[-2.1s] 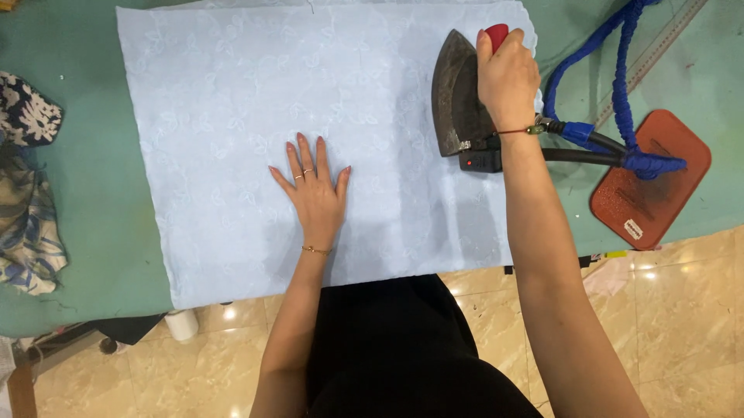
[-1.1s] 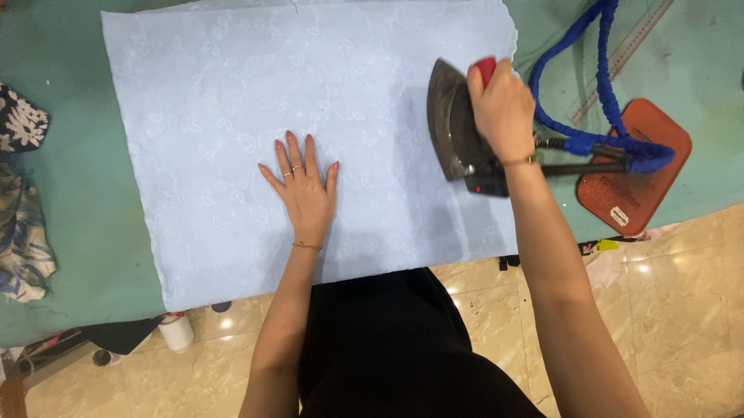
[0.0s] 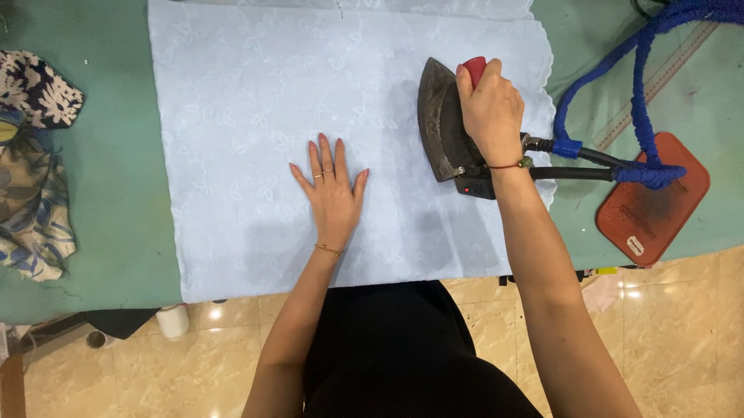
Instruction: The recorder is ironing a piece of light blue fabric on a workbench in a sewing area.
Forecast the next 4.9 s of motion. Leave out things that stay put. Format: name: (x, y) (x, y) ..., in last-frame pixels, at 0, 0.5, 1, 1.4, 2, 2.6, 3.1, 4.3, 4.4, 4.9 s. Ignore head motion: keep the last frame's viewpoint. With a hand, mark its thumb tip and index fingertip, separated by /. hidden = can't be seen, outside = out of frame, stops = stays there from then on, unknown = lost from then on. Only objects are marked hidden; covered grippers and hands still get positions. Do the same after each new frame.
dark steam iron with red handle and blue hose: (458, 125) (458, 121) (482, 110) (504, 105) (510, 103) (529, 182) (558, 146) (443, 139) (432, 129) (421, 107)
left hand: (367, 171)/(337, 142) (367, 169)/(337, 141) (366, 168)/(338, 140) (367, 167)/(338, 139) (368, 167)/(339, 140) (370, 171)/(342, 144) (373, 171)/(343, 143) (336, 160)/(301, 132) (301, 156)/(261, 130) (247, 154)/(205, 136)
right hand: (460, 70)/(486, 81) (462, 64)/(486, 77) (496, 49)/(520, 63) (526, 43)/(548, 59) (533, 35)/(554, 50) (544, 137)/(568, 150) (586, 94)/(603, 111) (439, 92)/(466, 98) (429, 78)/(456, 86) (419, 45)/(446, 57)

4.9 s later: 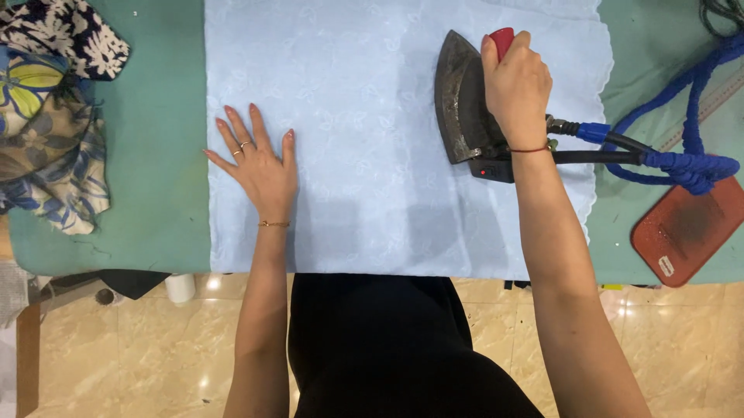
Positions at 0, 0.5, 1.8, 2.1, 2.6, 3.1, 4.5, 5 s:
dark steam iron with red handle and blue hose: (474, 104) (478, 99) (490, 164) (476, 155) (467, 105) (466, 97) (435, 194) (405, 170)
left hand: (291, 131)/(249, 107) (291, 130)/(252, 108) (294, 130)/(256, 107) (290, 131)/(252, 109) (289, 137)/(259, 114) (288, 137)/(257, 115) (274, 151)/(244, 131) (265, 153)/(245, 132)
right hand: (486, 39)/(510, 55) (492, 35)/(515, 52) (501, 115)/(526, 127) (481, 109)/(508, 119) (477, 42)/(501, 55) (477, 32)/(503, 46) (419, 171)/(447, 159) (378, 141)/(409, 128)

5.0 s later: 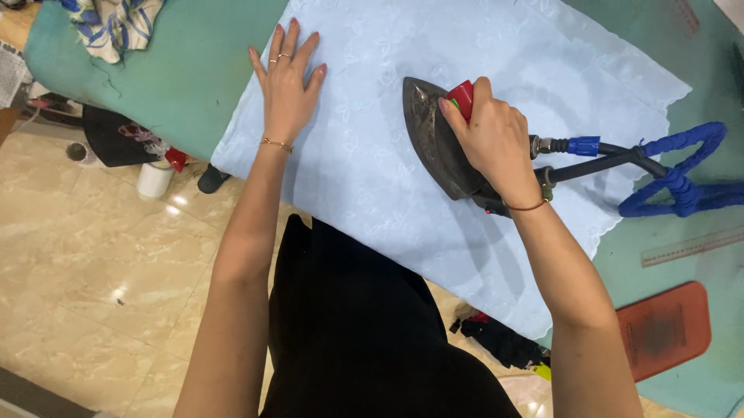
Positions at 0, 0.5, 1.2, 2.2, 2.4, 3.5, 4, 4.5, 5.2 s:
dark steam iron with red handle and blue hose: (451, 143) (453, 145) (445, 122) (453, 194) (450, 190) (396, 71) (388, 74) (373, 121) (352, 56)
left hand: (323, 69)/(315, 38) (371, 171)/(355, 134) (382, 187)/(367, 153) (382, 186)/(366, 153) (381, 187)/(366, 153) (341, 164)/(324, 121) (332, 158)/(318, 120) (328, 159)/(317, 122) (323, 165)/(319, 132)
right hand: (443, 103)/(475, 106) (442, 107)/(474, 107) (432, 74)/(467, 78) (444, 173)/(472, 170) (438, 169)/(468, 166) (384, 12)/(418, 24) (376, 23)/(411, 31) (362, 88)/(394, 90) outside/(372, 6)

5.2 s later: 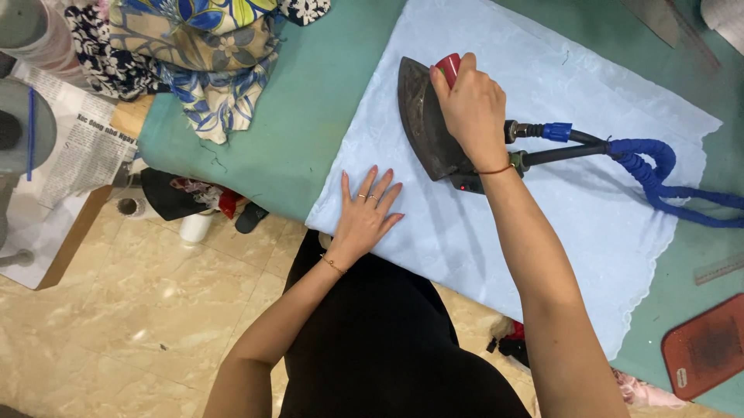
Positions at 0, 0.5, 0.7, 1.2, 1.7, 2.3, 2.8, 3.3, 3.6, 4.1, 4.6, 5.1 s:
dark steam iron with red handle and blue hose: (439, 122) (432, 120) (431, 117) (420, 121) (403, 146) (402, 130) (401, 136) (386, 168) (382, 167) (382, 176) (402, 121) (405, 105)
left hand: (402, 216)/(398, 186) (396, 215)/(395, 193) (394, 214)/(393, 192) (388, 213)/(389, 192) (384, 215)/(388, 199) (383, 212)/(386, 197) (380, 209)/(385, 202) (369, 213)/(372, 206) (370, 212)/(371, 203) (373, 215)/(372, 204) (374, 213)/(375, 205) (378, 211)/(377, 193)
right hand: (433, 70)/(459, 80) (426, 71)/(456, 81) (426, 65)/(455, 75) (420, 71)/(447, 79) (399, 105)/(428, 113) (396, 84)/(425, 97) (397, 88)/(424, 99) (378, 126)/(409, 138) (375, 125)/(404, 137) (375, 137)/(404, 145) (400, 67)/(428, 80) (406, 45)/(432, 62)

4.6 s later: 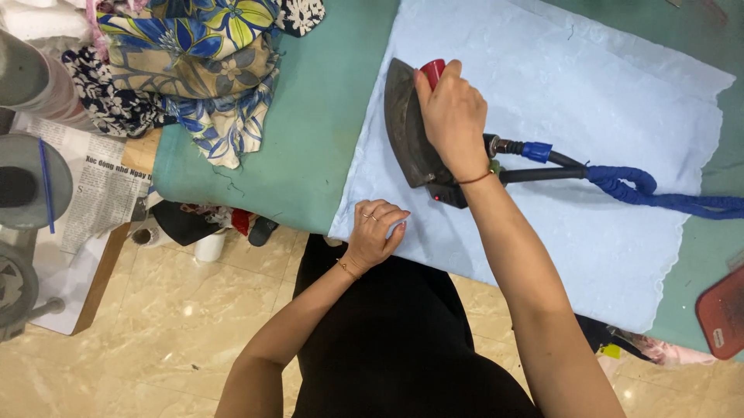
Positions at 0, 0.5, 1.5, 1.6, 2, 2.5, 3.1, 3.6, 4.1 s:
dark steam iron with red handle and blue hose: (423, 128) (423, 110) (435, 87) (438, 98) (456, 181) (506, 238) (562, 160) (554, 148) (555, 142)
left hand: (404, 223)/(404, 215) (408, 220)/(405, 203) (409, 221)/(404, 207) (409, 221)/(404, 207) (413, 222)/(410, 209) (416, 228)/(413, 216) (477, 245)/(480, 205) (530, 283)/(549, 262) (527, 276)/(544, 249)
right hand: (416, 74)/(446, 83) (419, 50)/(447, 62) (424, 25)/(459, 32) (425, 40)/(460, 47) (442, 150)/(474, 144) (486, 229)/(518, 225) (549, 124)/(585, 124) (540, 110)/(580, 109) (535, 105)/(578, 105)

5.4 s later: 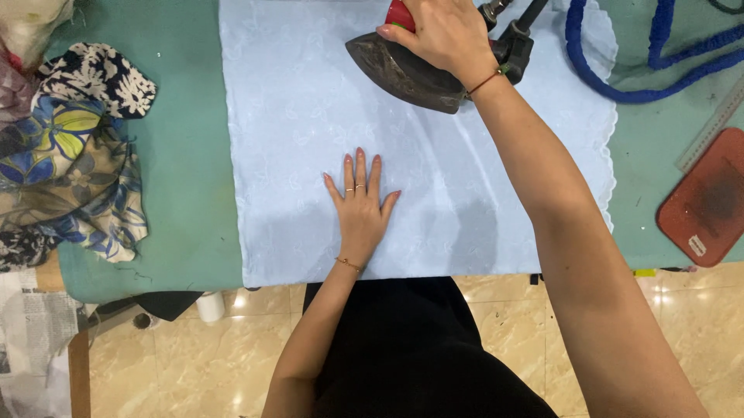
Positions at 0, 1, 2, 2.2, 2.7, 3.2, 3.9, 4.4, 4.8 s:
dark steam iron with red handle and blue hose: (421, 64) (362, 66) (325, 60) (320, 54) (313, 48) (320, 67) (313, 81) (333, 67) (401, 64)
left hand: (401, 192)/(377, 159) (385, 183)/(376, 166) (381, 183)/(377, 176) (379, 182)/(376, 176) (377, 182)/(374, 176) (375, 181)/(373, 175) (374, 183)/(372, 178) stops
right hand: (383, 33)/outside (314, 20)/(345, 5) (269, 17)/outside (263, 2)/outside outside (266, 22)/(302, 5) (261, 39)/(295, 25) (281, 14)/(315, 4) (362, 16)/(398, 6)

